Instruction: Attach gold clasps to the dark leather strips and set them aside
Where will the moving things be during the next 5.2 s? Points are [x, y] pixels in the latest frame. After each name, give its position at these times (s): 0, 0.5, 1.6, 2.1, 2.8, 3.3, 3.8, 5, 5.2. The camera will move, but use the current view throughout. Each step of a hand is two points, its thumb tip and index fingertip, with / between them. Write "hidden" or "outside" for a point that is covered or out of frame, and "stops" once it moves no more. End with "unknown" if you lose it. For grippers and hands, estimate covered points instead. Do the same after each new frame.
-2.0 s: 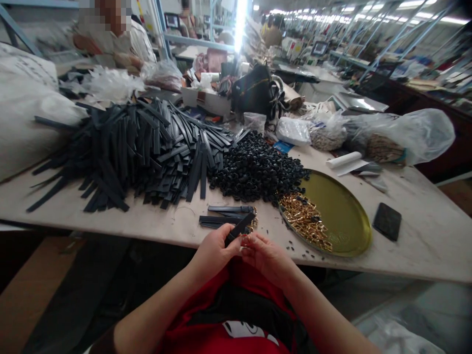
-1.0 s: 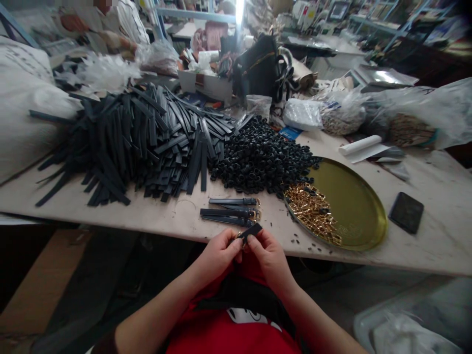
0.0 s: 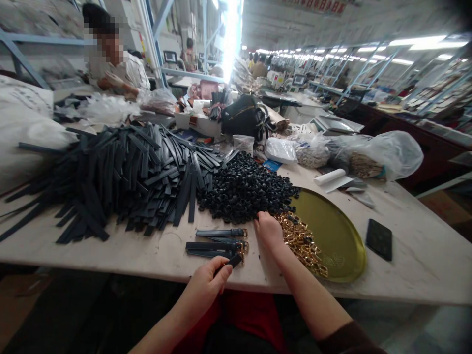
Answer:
dark leather strip: [230, 263] [230, 246] [228, 312] [229, 303] [232, 286] [234, 312] [235, 345] [226, 297] [224, 277]
gold clasp: hidden hidden hidden [243, 286] hidden hidden hidden hidden [232, 271]
small black loop: [257, 216] [243, 238] [232, 309] [232, 300] [235, 285] hidden hidden hidden hidden
left hand: [232, 266]/[232, 273] [232, 245]/[235, 251] [232, 304]/[223, 300] [235, 307]/[234, 300] [234, 290]/[234, 285] [233, 318]/[240, 303] [230, 340]/[243, 313] [226, 305]/[236, 293] [229, 285]/[232, 280]
right hand: [258, 221]/[256, 220] [243, 237]/[246, 240] [237, 311]/[232, 299] [237, 289]/[247, 292] [236, 281]/[239, 280] [240, 306]/[239, 303] [243, 343]/[243, 343] [235, 294]/[227, 282] [231, 279]/[224, 269]

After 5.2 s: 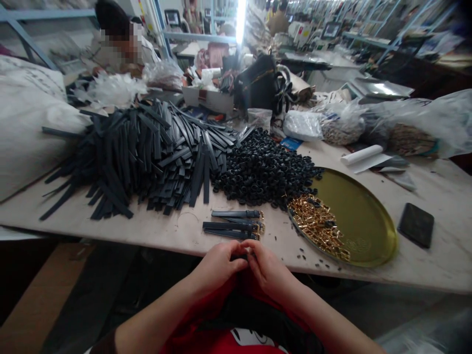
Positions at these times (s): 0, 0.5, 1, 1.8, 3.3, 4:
dark leather strip: [240, 256] [235, 218] [233, 214] stops
dark leather strip: hidden hidden [191, 179] [255, 278] [250, 263] [258, 250]
gold clasp: [249, 251] [255, 232] [260, 216] stops
left hand: [246, 264]/[249, 259] [230, 220]/[227, 204] [189, 194]/[185, 193] [259, 259]/[260, 261] [251, 271]/[254, 277] [257, 255]/[259, 251]
right hand: [248, 258]/[241, 249] [250, 221]/[248, 212] [261, 239]/[254, 228] [237, 271]/[231, 261] [273, 260]/[266, 246] [272, 253]/[273, 229]

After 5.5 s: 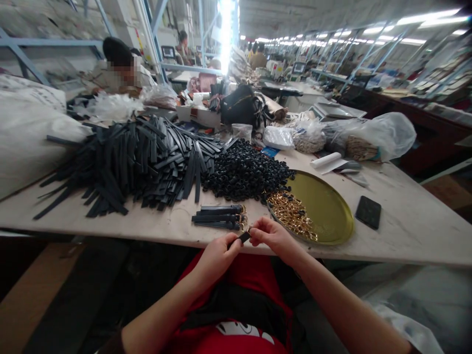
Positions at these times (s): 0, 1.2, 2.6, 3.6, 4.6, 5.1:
dark leather strip: [240, 240] [233, 227] [225, 228] [233, 255] [230, 241] [231, 250]
gold clasp: [250, 230] [240, 231] [238, 228] [226, 256] [222, 245] [223, 252]
left hand: [241, 240]/[243, 250] [238, 230]/[238, 235] [223, 231]/[223, 245] [227, 264]/[226, 274] [226, 250]/[225, 256] [226, 257]/[222, 266]
right hand: [250, 231]/[254, 232] [241, 232]/[240, 228] [240, 229]/[241, 224] [230, 257]/[227, 252] [225, 251]/[226, 245] [228, 258]/[230, 254]

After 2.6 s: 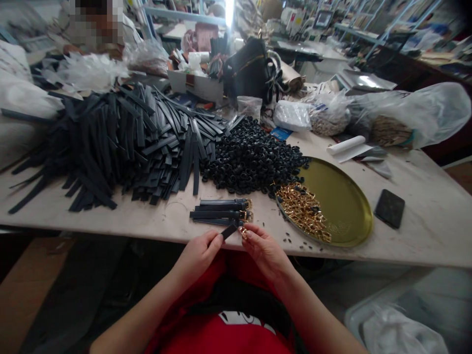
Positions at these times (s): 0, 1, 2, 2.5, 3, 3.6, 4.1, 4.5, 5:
dark leather strip: [227, 232] [238, 265] [234, 247] [235, 258] [234, 279] [237, 242] [232, 224] [240, 248] [238, 268]
gold clasp: [243, 232] [229, 263] [224, 250] [226, 258] [227, 271] hidden hidden hidden [231, 260]
small black loop: hidden hidden hidden hidden hidden hidden [257, 207] [243, 250] [240, 271]
left hand: [226, 238]/[225, 251] [230, 282]/[229, 289] [228, 257]/[227, 263] [229, 268]/[224, 277] [230, 284]/[225, 294] [243, 247]/[241, 254] [238, 226]/[238, 235] [241, 256]/[244, 261] [233, 273]/[233, 255]
right hand: [246, 235]/[247, 227] [234, 272]/[230, 262] [228, 262]/[228, 252] [232, 272]/[233, 265] [233, 287]/[238, 288] [260, 232]/[254, 230] [257, 209]/[258, 213] [246, 254]/[244, 246] [249, 261]/[243, 267]

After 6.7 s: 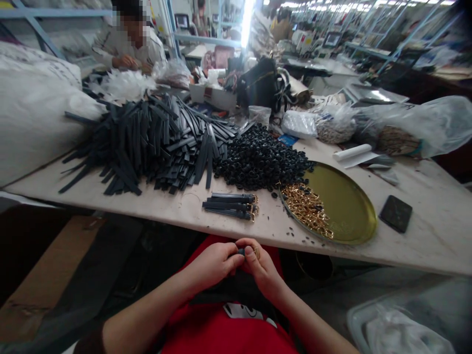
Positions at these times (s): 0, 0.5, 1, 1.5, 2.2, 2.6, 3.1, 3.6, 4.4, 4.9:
dark leather strip: [241, 252] [231, 197] stops
dark leather strip: [209, 166] [209, 166] [206, 162] [232, 220] [226, 244] [227, 220] [243, 216] [246, 228] [245, 227] [245, 214]
gold clasp: [255, 252] [255, 230] [255, 212] [254, 197] stops
small black loop: hidden hidden hidden [273, 194] [273, 194] [272, 191] [264, 206] [261, 218] [252, 220] hidden
left hand: [244, 256]/[240, 268] [228, 186]/[226, 188] [206, 176]/[203, 183] [211, 214]/[208, 209] [231, 221]/[228, 222] [235, 211]/[238, 211] [243, 216]/[247, 218] [247, 229]/[249, 235] [247, 231]/[251, 228] [247, 215]/[250, 220]
right hand: [247, 248]/[239, 245] [241, 196]/[238, 194] [246, 195]/[244, 189] [267, 225]/[265, 228] [273, 206]/[274, 207] [273, 193]/[274, 194] [265, 203]/[265, 208] [264, 208]/[261, 211] [254, 222]/[256, 219] [277, 205]/[275, 203]

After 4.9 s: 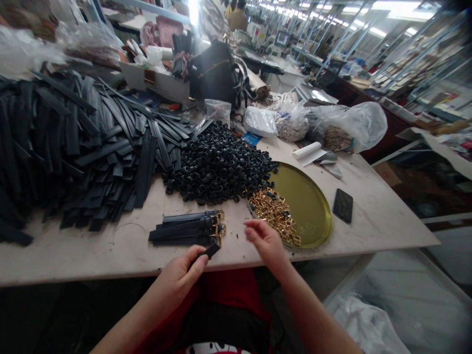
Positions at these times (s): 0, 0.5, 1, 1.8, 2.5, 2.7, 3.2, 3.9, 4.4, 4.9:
dark leather strip: [207, 254] [208, 260] [190, 287] [180, 276] [192, 282] [196, 292] [202, 331] [210, 293] [208, 262] [203, 252]
gold clasp: hidden [263, 211] [211, 288] [199, 283] [207, 285] [209, 299] [218, 306] [201, 291] hidden hidden
left hand: [209, 257]/[215, 258] [207, 265]/[209, 270] [210, 300]/[211, 287] [195, 288]/[196, 294] [204, 290]/[207, 288] [198, 305]/[204, 297] [205, 342]/[210, 339] [204, 300]/[200, 313] [206, 268]/[211, 260] [203, 257]/[206, 259]
right hand: [246, 230]/[244, 226] [263, 214]/[262, 219] [208, 296]/[216, 293] [196, 296]/[204, 300] [208, 299]/[208, 269] [213, 302]/[212, 287] [217, 319]/[220, 305] [208, 297]/[210, 298] [227, 227]/[222, 240] [234, 208]/[233, 210]

